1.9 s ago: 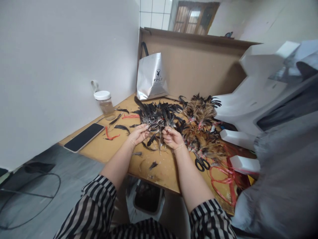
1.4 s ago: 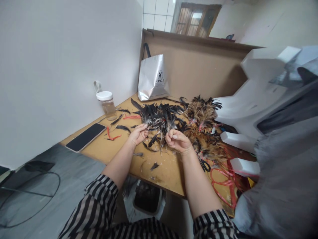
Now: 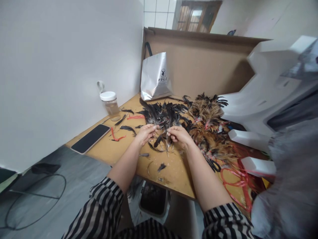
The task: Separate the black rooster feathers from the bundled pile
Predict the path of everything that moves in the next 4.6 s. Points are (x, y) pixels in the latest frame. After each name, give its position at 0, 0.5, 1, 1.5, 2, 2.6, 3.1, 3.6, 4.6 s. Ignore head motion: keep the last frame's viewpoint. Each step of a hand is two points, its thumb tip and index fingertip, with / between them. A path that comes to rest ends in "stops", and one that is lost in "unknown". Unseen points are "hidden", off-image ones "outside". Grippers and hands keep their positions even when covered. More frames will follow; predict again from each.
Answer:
bunch of black rooster feathers: (151, 115) (158, 119) (160, 119) (161, 119) (162, 121) (162, 119) (162, 119) (144, 110) (152, 109)
left hand: (157, 128)/(158, 127) (161, 130)/(163, 131) (163, 131)/(164, 132) (163, 134)/(164, 133) (163, 136)/(164, 136) (163, 133)/(164, 133) (164, 134)/(164, 134) (149, 120)/(149, 121) (157, 119)/(157, 120)
right hand: (168, 130)/(169, 132) (162, 129)/(164, 130) (163, 129)/(165, 130) (165, 128)/(166, 130) (166, 132)/(167, 133) (164, 130)/(166, 132) (163, 129)/(167, 132) (154, 135)/(154, 137) (165, 124)/(165, 125)

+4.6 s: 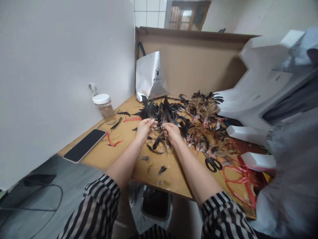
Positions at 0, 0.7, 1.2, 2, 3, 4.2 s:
bunch of black rooster feathers: (149, 110) (154, 115) (158, 117) (154, 115) (154, 116) (157, 117)
left hand: (154, 120)/(154, 121) (157, 128)/(156, 129) (159, 129)/(159, 129) (156, 128)/(156, 129) (158, 129)/(158, 130) (159, 131)/(159, 131)
right hand: (163, 124)/(163, 125) (160, 125)/(161, 125) (161, 126)/(162, 127) (164, 143)/(169, 143) (166, 128)/(169, 131) (162, 127)/(163, 128)

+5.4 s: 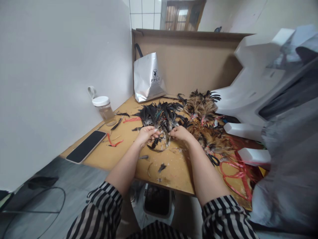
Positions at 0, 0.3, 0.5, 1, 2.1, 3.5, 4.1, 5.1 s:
bunch of black rooster feathers: (156, 118) (158, 120) (157, 120) (156, 118) (157, 118) (155, 118) (158, 117) (149, 115)
left hand: (158, 130)/(158, 132) (160, 133)/(160, 134) (160, 134)/(160, 134) (157, 132)/(158, 132) (159, 131)/(159, 132) (157, 130)/(158, 131) (159, 131)/(158, 131) (154, 126)/(153, 127)
right hand: (168, 134)/(172, 137) (167, 124)/(170, 129) (164, 124)/(166, 129) (160, 130)/(161, 130) (161, 127)/(162, 129) (163, 128)/(165, 130) (159, 129)/(160, 129) (163, 133)/(161, 132)

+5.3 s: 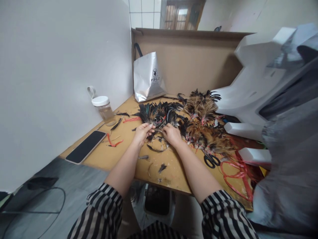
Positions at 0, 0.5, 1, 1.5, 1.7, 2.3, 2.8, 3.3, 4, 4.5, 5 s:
bunch of black rooster feathers: (149, 114) (155, 116) (157, 116) (158, 117) (159, 117) (149, 116) (156, 120) (143, 112) (154, 117) (157, 117) (157, 116)
left hand: (153, 125)/(152, 126) (156, 128)/(155, 129) (158, 130)/(157, 130) (159, 132)/(158, 131) (158, 131)/(157, 131) (153, 130)/(152, 129) (155, 133)/(154, 132) (146, 124)/(145, 123) (156, 129)/(156, 130) (158, 130)/(158, 131) (160, 131)/(159, 131)
right hand: (163, 131)/(163, 132) (160, 128)/(161, 130) (159, 128)/(160, 129) (160, 127)/(162, 129) (162, 126)/(163, 124) (165, 126)/(164, 126) (162, 125)/(161, 125) (159, 138)/(159, 138) (161, 127)/(162, 129) stops

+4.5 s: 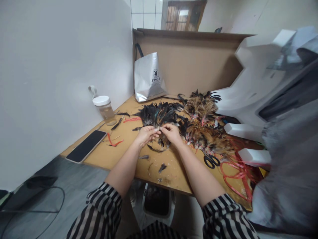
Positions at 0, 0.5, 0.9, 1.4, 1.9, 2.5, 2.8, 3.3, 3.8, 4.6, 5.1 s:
bunch of black rooster feathers: (157, 117) (158, 117) (154, 116) (149, 115) (148, 114) (155, 117) (157, 117) (157, 117) (151, 116) (150, 115) (155, 118)
left hand: (158, 130)/(158, 131) (160, 131)/(159, 131) (157, 128)/(157, 131) (154, 126)/(154, 128) (153, 126)/(153, 127) (158, 129)/(159, 130) (159, 131)/(159, 131) (160, 131)/(160, 133) (157, 128)/(157, 131) (156, 128)/(155, 129) (158, 131)/(158, 132)
right hand: (161, 128)/(161, 130) (161, 127)/(161, 129) (163, 129)/(163, 130) (166, 137)/(167, 138) (166, 136)/(167, 138) (160, 128)/(160, 128) (160, 128)/(160, 128) (159, 128)/(160, 129) (171, 135)/(171, 136) (171, 135)/(170, 135) (164, 136)/(165, 139)

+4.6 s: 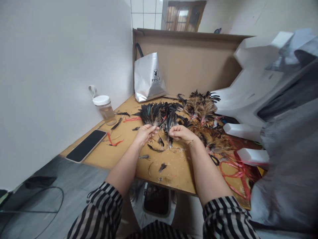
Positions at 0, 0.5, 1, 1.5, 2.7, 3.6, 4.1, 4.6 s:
bunch of black rooster feathers: (151, 115) (155, 117) (151, 115) (149, 115) (150, 115) (153, 117) (144, 112) (142, 111)
left hand: (156, 127)/(156, 129) (158, 131)/(159, 131) (155, 129)/(158, 128) (153, 127)/(153, 127) (154, 128)/(154, 127) (157, 130)/(157, 131) (151, 124)/(151, 124) (149, 122)/(150, 125)
right hand: (171, 134)/(170, 135) (164, 136)/(165, 138) (167, 137)/(172, 138) (170, 130)/(171, 132) (172, 126)/(170, 125) (163, 129)/(159, 127) (174, 134)/(171, 132) (172, 138)/(172, 139)

